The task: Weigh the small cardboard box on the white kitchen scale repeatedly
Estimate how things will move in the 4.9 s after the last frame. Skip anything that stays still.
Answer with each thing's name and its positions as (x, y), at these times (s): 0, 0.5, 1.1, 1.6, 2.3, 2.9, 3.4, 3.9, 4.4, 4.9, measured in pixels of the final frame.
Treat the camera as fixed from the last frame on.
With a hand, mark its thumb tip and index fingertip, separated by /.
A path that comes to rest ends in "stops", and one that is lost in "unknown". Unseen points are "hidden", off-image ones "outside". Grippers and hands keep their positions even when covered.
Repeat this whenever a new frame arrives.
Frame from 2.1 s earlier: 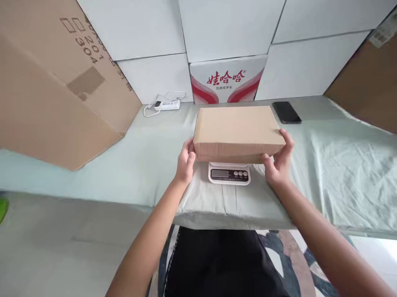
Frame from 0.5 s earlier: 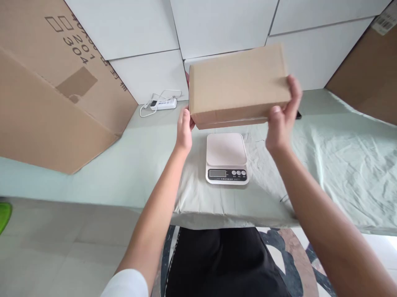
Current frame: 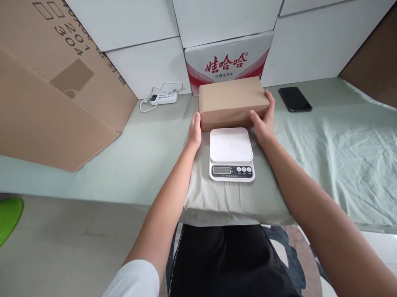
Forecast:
small brown cardboard box: (233, 103) (232, 104) (233, 104) (233, 104) (233, 103) (246, 116) (242, 123) stops
right hand: (248, 110)/(261, 88) (263, 112)/(272, 89) (253, 114)/(262, 92) (252, 114)/(263, 92) (253, 115)/(263, 90) (281, 150)/(304, 105) (276, 147)/(286, 114) (276, 146)/(283, 115) (286, 146)/(300, 112) (282, 146)/(284, 115)

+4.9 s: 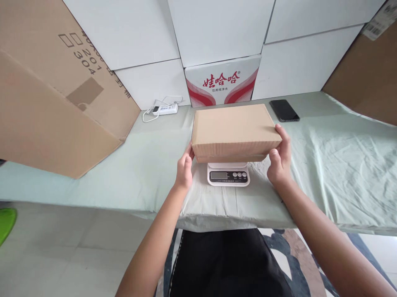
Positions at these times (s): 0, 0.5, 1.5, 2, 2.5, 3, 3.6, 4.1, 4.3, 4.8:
small brown cardboard box: (235, 134) (235, 133) (225, 103) (226, 112) stops
left hand: (187, 154)/(197, 141) (183, 153)/(193, 139) (189, 117)/(199, 114) (194, 119)/(204, 120) (195, 120)/(204, 120) (195, 121)/(205, 123) (178, 118)/(185, 117) (186, 120)/(194, 118) (188, 120)/(197, 119) (193, 121)/(205, 121)
right hand: (270, 152)/(272, 126) (272, 152)/(275, 125) (252, 116)/(255, 95) (249, 121)/(254, 102) (248, 121)/(254, 103) (249, 120)/(252, 103) (274, 113)/(283, 101) (258, 116)/(258, 105) (256, 116)/(255, 104) (250, 120)/(248, 107)

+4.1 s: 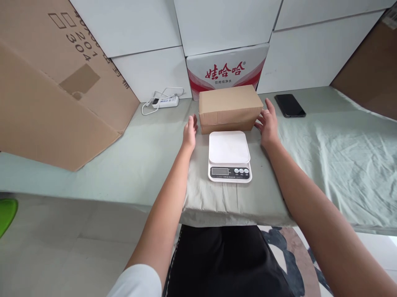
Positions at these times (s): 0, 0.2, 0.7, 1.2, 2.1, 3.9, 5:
small brown cardboard box: (230, 108) (230, 108) (230, 109) (236, 98) (238, 129) (241, 86) (231, 109)
left hand: (187, 113)/(196, 112) (190, 113)/(198, 112) (195, 114)/(207, 115) (183, 117)/(199, 110) (187, 148)/(199, 137) (181, 105)/(198, 100) unknown
right hand: (263, 110)/(263, 99) (261, 111)/(260, 98) (254, 114)/(253, 101) (275, 113)/(276, 85) (272, 149)/(280, 121) (288, 104)/(296, 70) (255, 111)/(258, 99)

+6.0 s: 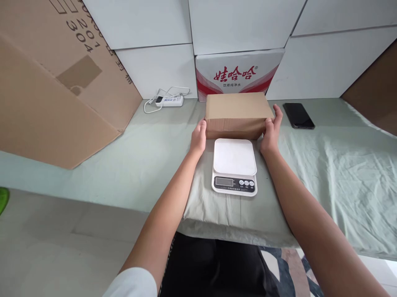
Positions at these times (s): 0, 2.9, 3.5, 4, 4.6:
small brown cardboard box: (238, 116) (237, 115) (238, 114) (251, 113) (252, 140)
right hand: (267, 120)/(272, 106) (265, 120)/(268, 104) (261, 122)/(266, 103) (283, 144)/(303, 96) (268, 170)/(301, 130)

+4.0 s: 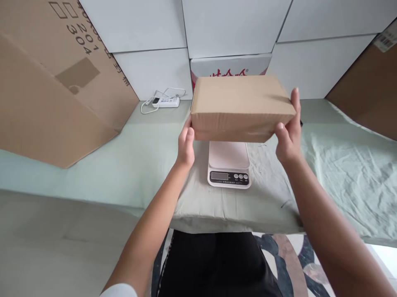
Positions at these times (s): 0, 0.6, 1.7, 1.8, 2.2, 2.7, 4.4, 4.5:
small brown cardboard box: (241, 108) (243, 134) stops
left hand: (189, 127)/(200, 114) (195, 151)/(205, 138) stops
right hand: (271, 136)/(287, 93) (259, 162)/(287, 124) (257, 164)/(284, 126) (258, 165)/(284, 126) (260, 165)/(285, 128) (263, 164)/(285, 127) (295, 145)/(282, 126) (295, 142)/(285, 126)

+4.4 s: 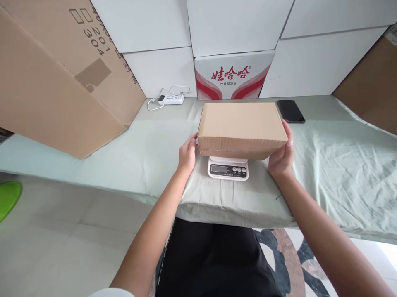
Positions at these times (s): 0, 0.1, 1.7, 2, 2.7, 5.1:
small brown cardboard box: (241, 130) (241, 130) (238, 107) (234, 111) stops
right hand: (292, 140)/(281, 122) (292, 137)/(284, 122) (259, 119)/(263, 104) (256, 117)/(263, 104) stops

